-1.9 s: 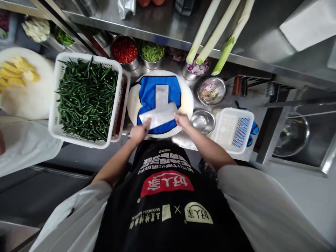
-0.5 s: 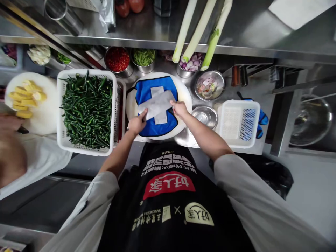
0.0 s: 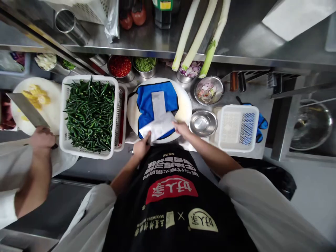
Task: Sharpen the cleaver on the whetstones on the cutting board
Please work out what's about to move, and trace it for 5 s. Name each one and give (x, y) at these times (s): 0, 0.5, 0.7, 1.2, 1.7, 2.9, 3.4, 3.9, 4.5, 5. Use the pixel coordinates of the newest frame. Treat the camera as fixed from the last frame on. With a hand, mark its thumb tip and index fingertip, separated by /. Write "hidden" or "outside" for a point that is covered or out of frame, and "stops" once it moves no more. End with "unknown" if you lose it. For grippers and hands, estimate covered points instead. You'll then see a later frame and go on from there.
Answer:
steel cleaver with black handle: (158, 127) (164, 131) (158, 105) (162, 121) (165, 133) (164, 131) (162, 125) (159, 125) (161, 126) (163, 121)
left hand: (148, 141)/(147, 129) (149, 138)/(151, 127) (147, 127)/(149, 115) (149, 134)/(151, 123) (150, 139)/(152, 127) (149, 137)/(151, 126) (149, 142)/(150, 130) (148, 141)/(147, 130) (149, 141)/(150, 130) (150, 137)/(152, 125)
right hand: (170, 118)/(175, 123) (175, 119)/(179, 124) (175, 109)/(178, 115) (177, 118)/(180, 124) (176, 121)/(181, 127) (175, 119)/(180, 124) (176, 122)/(179, 129) (205, 118)/(205, 119) (164, 106)/(165, 106) (175, 121)/(181, 126)

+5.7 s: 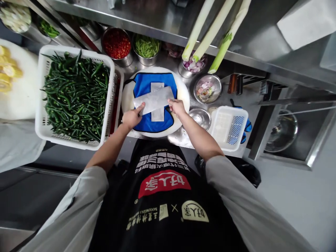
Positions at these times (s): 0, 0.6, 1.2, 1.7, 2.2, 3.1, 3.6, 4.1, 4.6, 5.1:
steel cleaver with black handle: (154, 100) (155, 126) (155, 101) (155, 111) (155, 128) (153, 101) (156, 107) (158, 129) (155, 115) (153, 98)
left hand: (141, 124)/(143, 111) (141, 135)/(142, 123) (141, 126)/(142, 113) (141, 129)/(143, 117) (141, 134)/(143, 122) (140, 127)/(141, 114) (141, 128)/(143, 115) (142, 134)/(145, 122) (141, 130)/(143, 118) (140, 124)/(141, 111)
right hand: (168, 107)/(172, 111) (167, 116)/(171, 120) (168, 109)/(172, 113) (169, 112)/(172, 116) (168, 116)/(171, 120) (167, 109)/(171, 113) (170, 112)/(173, 116) (170, 119)/(174, 123) (169, 114)/(172, 118) (168, 106)/(172, 110)

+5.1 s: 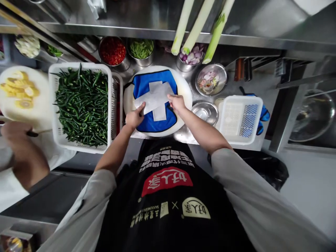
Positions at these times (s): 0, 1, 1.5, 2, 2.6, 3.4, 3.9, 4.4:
steel cleaver with black handle: (154, 98) (159, 125) (154, 106) (157, 104) (162, 118) (160, 116) (156, 100) (157, 115)
left hand: (144, 124)/(144, 111) (147, 135)/(147, 122) (145, 130)/(144, 117) (146, 127)/(146, 114) (149, 131)/(150, 119) (148, 133)/(149, 120) (145, 127)/(145, 114) (147, 132)/(147, 120)
right hand: (170, 104)/(174, 107) (171, 113)/(175, 116) (168, 107)/(173, 110) (171, 106)/(175, 110) (175, 114)/(179, 118) (173, 113)/(177, 117) (171, 105)/(175, 109) (171, 111)/(175, 114)

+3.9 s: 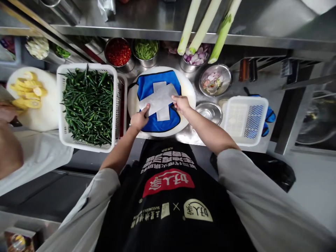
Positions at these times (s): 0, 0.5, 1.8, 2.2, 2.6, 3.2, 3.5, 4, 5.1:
steel cleaver with black handle: (159, 100) (160, 116) (164, 126) (163, 115) (162, 121) (161, 109) (157, 105) (158, 110) (160, 100)
left hand: (148, 127)/(148, 114) (150, 132)/(150, 120) (150, 133)/(152, 121) (150, 132)/(151, 119) (149, 132)/(150, 120) (150, 128)/(150, 116) (148, 130)/(147, 117) (148, 132)/(148, 119) (149, 128)/(148, 115)
right hand: (174, 106)/(178, 110) (174, 111)/(178, 115) (176, 115)/(180, 119) (177, 114)/(180, 117) (174, 114)/(178, 117) (174, 108)/(179, 112) (172, 107)/(176, 111) (171, 109)/(175, 112) (174, 106)/(178, 110)

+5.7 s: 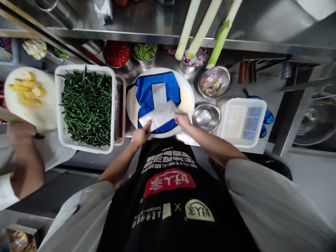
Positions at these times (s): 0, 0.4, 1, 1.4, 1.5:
steel cleaver with black handle: (159, 115) (162, 118) (186, 106) (218, 110) (223, 112)
left hand: (148, 134)/(148, 122) (150, 134)/(152, 122) (172, 129)/(175, 129) (222, 143)/(215, 141) (230, 146)/(223, 142)
right hand: (173, 113)/(176, 117) (176, 116)/(180, 120) (199, 132)/(194, 140) (206, 156)/(212, 155) (210, 156)/(215, 151)

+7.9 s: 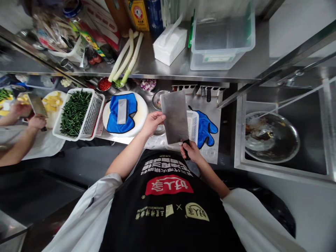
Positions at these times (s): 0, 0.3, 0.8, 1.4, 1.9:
steel cleaver with black handle: (175, 118) (174, 119) (161, 120) (138, 120) (130, 119)
left hand: (166, 116)/(164, 119) (164, 115)/(162, 119) (148, 115)/(151, 118) (133, 116)/(133, 118) (126, 116)/(126, 118)
right hand: (183, 144)/(181, 145) (183, 144)/(181, 146) (169, 143)/(167, 147) (136, 141)/(142, 148) (126, 139)/(133, 145)

